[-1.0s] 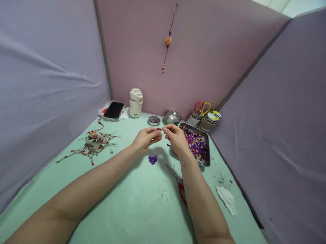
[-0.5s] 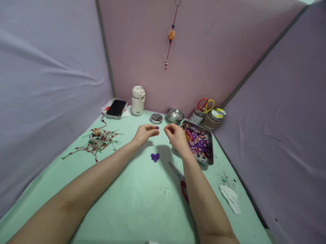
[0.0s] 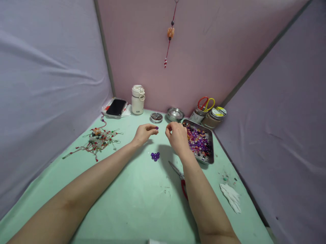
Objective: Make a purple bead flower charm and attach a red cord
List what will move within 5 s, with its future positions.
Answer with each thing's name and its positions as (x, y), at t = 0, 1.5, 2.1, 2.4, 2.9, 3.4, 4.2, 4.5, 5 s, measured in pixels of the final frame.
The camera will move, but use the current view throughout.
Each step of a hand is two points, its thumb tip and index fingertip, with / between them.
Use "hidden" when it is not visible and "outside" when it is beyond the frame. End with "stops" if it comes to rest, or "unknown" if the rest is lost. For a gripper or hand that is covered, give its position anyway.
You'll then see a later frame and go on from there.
purple bead: (157, 128) (159, 131) (161, 132) (161, 132) (162, 130) (164, 128) (160, 129) stops
left hand: (159, 131)/(158, 129) (161, 134)/(161, 132) (161, 134)/(162, 133) (161, 133)/(163, 134) (161, 134)/(159, 126) (161, 131)/(159, 136) (160, 127)/(160, 129) stops
right hand: (169, 129)/(167, 130) (167, 130)/(166, 134) (162, 132)/(163, 130) (161, 133)/(161, 132) (161, 130)/(162, 131) (164, 128)/(164, 129) (160, 130)/(160, 129) (160, 129)/(158, 128) (164, 125)/(162, 126)

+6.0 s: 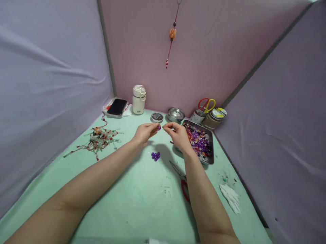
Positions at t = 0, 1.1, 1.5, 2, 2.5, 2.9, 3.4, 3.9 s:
purple bead: (159, 128) (160, 136) (160, 137) (158, 138) (158, 137) (155, 149) hidden hidden
left hand: (160, 123)/(160, 125) (164, 125)/(162, 127) (164, 125)/(163, 127) (165, 126)/(163, 128) (164, 124)/(163, 125) (164, 120)/(162, 122) (164, 123)/(162, 124) (165, 126)/(164, 127)
right hand: (165, 127)/(163, 128) (164, 126)/(167, 122) (162, 128)/(165, 124) (161, 129)/(165, 125) (158, 136)/(158, 136) (155, 148)/(154, 149) (154, 156)/(154, 157) (167, 131)/(165, 130)

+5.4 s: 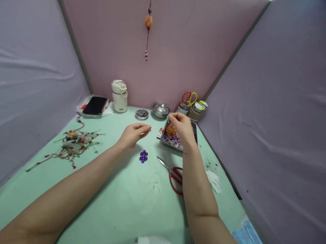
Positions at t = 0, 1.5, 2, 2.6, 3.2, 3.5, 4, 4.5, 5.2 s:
purple bead: (169, 116) (166, 118) (152, 124) (151, 124) (152, 127) (152, 129) (152, 128) (152, 129) (149, 125)
left hand: (153, 126)/(150, 128) (155, 131)/(153, 133) (156, 137)/(155, 138) (156, 137)/(154, 139) (155, 135)/(154, 138) (155, 133)/(153, 136) (153, 131)/(153, 132) (154, 131)/(153, 132) (152, 128)/(151, 127)
right hand: (170, 116)/(169, 118) (168, 120)/(168, 117) (153, 124)/(153, 121) (152, 125)/(153, 122) (154, 128)/(154, 122) (154, 130)/(153, 121) (155, 130)/(153, 121) (154, 128)/(153, 122) (165, 123)/(165, 116)

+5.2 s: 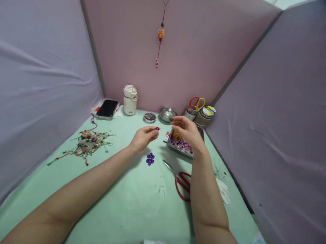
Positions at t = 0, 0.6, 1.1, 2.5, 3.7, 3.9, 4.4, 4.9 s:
purple bead: hidden hidden (192, 135) (163, 123) (156, 128) stops
right hand: (173, 127)/(172, 119) (196, 139)/(194, 138) (193, 140)/(190, 138) (164, 122)/(163, 123) (157, 128)/(156, 126) (158, 126)/(156, 127) stops

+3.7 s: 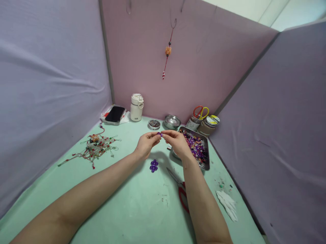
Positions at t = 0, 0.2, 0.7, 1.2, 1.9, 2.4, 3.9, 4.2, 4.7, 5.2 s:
left hand: (163, 135)/(161, 135) (163, 135)/(162, 135) (163, 137)/(162, 136) (163, 137)/(163, 135) (166, 139)/(167, 139) (166, 138)/(165, 140) (164, 137)/(163, 138) (165, 137)/(164, 138) (166, 139)/(165, 141) (166, 138)/(165, 138)
right hand: (163, 135)/(161, 134) (164, 134)/(161, 134) (164, 134)/(163, 134) (164, 133)/(163, 136) (165, 134)/(164, 137) (165, 134)/(164, 132) (153, 172)/(156, 161) (167, 154)/(165, 152) (162, 137)/(161, 137) (164, 134)/(163, 136)

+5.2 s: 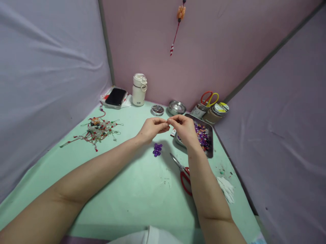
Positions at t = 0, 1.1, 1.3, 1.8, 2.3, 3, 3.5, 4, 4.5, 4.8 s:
purple bead: hidden hidden hidden (200, 138) (193, 118) (170, 120) (169, 121) (171, 118) stops
right hand: (169, 120)/(168, 122) (209, 134)/(206, 133) (205, 137)/(203, 137) (199, 140)/(200, 139) (193, 120)/(194, 118) (172, 121)/(172, 118) stops

